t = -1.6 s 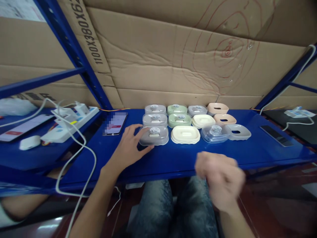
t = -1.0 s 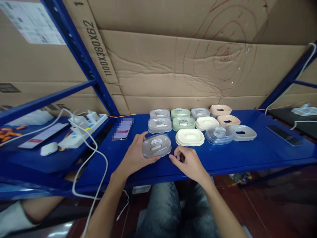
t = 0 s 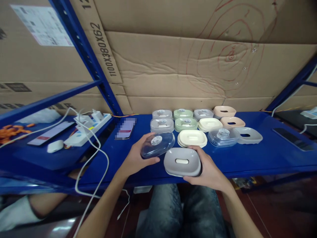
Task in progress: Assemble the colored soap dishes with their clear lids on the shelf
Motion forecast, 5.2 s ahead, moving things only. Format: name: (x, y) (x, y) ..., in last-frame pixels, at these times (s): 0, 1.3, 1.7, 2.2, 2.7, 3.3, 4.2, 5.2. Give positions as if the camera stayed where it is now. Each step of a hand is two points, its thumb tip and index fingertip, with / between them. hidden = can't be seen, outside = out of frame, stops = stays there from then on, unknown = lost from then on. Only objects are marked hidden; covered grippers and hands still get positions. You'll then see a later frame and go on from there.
gray slotted soap dish: (182, 162) (188, 163) (188, 163) (197, 159) (207, 142) (224, 141) stops
cream soap dish tray: (181, 173) (188, 174) (188, 175) (197, 171) (184, 158) (168, 137) (193, 137) (194, 136)
left hand: (161, 158)/(155, 134) (162, 149)/(163, 135) (177, 168)/(175, 142) (196, 176)/(188, 145) (183, 168)/(173, 138) (170, 145)/(168, 131) (192, 143)/(193, 133) (192, 145)/(190, 137)
right hand: (186, 177)/(187, 148) (193, 177)/(191, 148) (193, 178)/(191, 148) (205, 170)/(200, 146) (221, 148)/(209, 142) (244, 148)/(219, 134) (246, 150)/(222, 131) (246, 146)/(221, 141)

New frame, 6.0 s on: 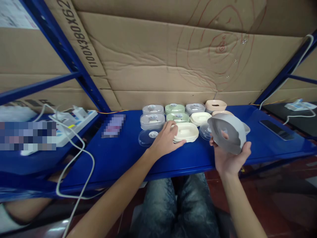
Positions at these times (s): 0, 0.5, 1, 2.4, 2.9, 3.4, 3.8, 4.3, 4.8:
gray slotted soap dish: (227, 134) (268, 129) (258, 151) (235, 109) (229, 107) stops
left hand: (184, 140)/(177, 137) (183, 142)/(180, 131) (184, 141)/(182, 129) (183, 141)/(182, 129) (184, 141)/(182, 129) (183, 141)/(182, 129) (184, 145)/(184, 127) (182, 140)/(183, 123) (182, 140)/(182, 123)
right hand: (249, 140)/(222, 133) (287, 138)/(264, 129) (262, 159)/(263, 142) (240, 113)/(237, 113) (233, 111)/(227, 111) (235, 100)/(230, 97) (173, 120)/(171, 113) (168, 123)/(171, 113) (168, 125)/(169, 108)

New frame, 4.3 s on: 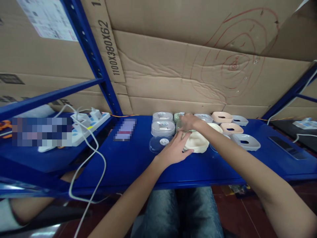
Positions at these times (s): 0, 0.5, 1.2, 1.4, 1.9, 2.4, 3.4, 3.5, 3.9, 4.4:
clear soap dish lid: (184, 124) (184, 123) (186, 116) (187, 115) (186, 113) (185, 122) (203, 118) (205, 120) (223, 135) (221, 139)
green slotted soap dish: (184, 128) (183, 128) (187, 123) (188, 122) (186, 119) (182, 127) (168, 120) (166, 120) (170, 121) (176, 124)
left hand: (192, 150)/(194, 133) (192, 150)/(193, 133) (195, 154)/(193, 132) (195, 151)/(191, 134) (187, 134)/(180, 124) (190, 136)/(177, 117) (175, 122)/(160, 114) (174, 121)/(159, 115) (177, 124)/(162, 115) (182, 128)/(168, 116)
right hand: (178, 131)/(180, 121) (177, 133)/(178, 117) (179, 125)/(185, 109) (180, 123)/(186, 108) (181, 123)/(185, 107) (181, 139)/(178, 117) (197, 127)/(195, 113) (201, 132)/(198, 114) (226, 145)/(219, 126) (222, 148)/(215, 131)

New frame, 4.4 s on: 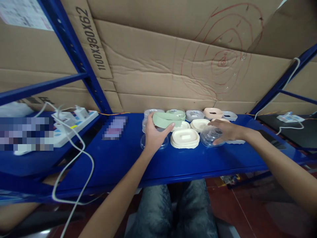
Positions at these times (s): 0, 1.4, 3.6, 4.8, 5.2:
green slotted soap dish: (167, 120) (167, 120) (235, 122) stops
left hand: (173, 124)/(159, 113) (171, 123)/(160, 113) (174, 133)/(177, 131) (183, 147)/(185, 134) (182, 148)/(184, 135)
right hand: (212, 143)/(206, 126) (205, 148)/(198, 124) (242, 125)/(234, 124) (179, 127)/(177, 127) (180, 128)/(177, 127)

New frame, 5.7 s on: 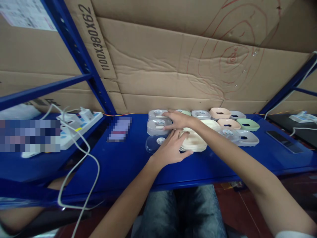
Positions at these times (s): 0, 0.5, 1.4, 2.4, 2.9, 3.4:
clear soap dish lid: (159, 124) (157, 124) (182, 106) (240, 128) (234, 133) (233, 134)
gray slotted soap dish: (159, 130) (156, 130) (181, 115) (176, 124) (177, 125) (178, 126)
left hand: (190, 152)/(190, 136) (189, 143)/(186, 135) (179, 123)/(172, 115) (174, 119)/(168, 113) (176, 120)/(170, 114) (177, 121)/(171, 115)
right hand: (163, 129)/(161, 117) (160, 134)/(159, 118) (187, 121)/(188, 106) (238, 138)/(231, 121) (233, 141)/(222, 126) (233, 142)/(221, 125)

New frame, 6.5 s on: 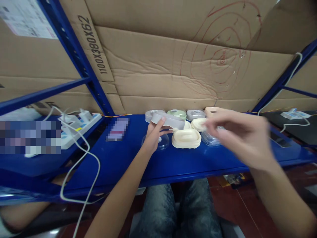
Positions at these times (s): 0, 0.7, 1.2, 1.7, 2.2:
gray slotted soap dish: (168, 121) (168, 120) (182, 109) (182, 114) (172, 114)
cream soap dish tray: hidden (167, 126) (156, 118) (154, 118) (167, 125)
left hand: (166, 117)/(164, 115) (164, 117)/(166, 115) (147, 110)/(154, 113) (143, 110)/(152, 113) (165, 112)/(169, 108)

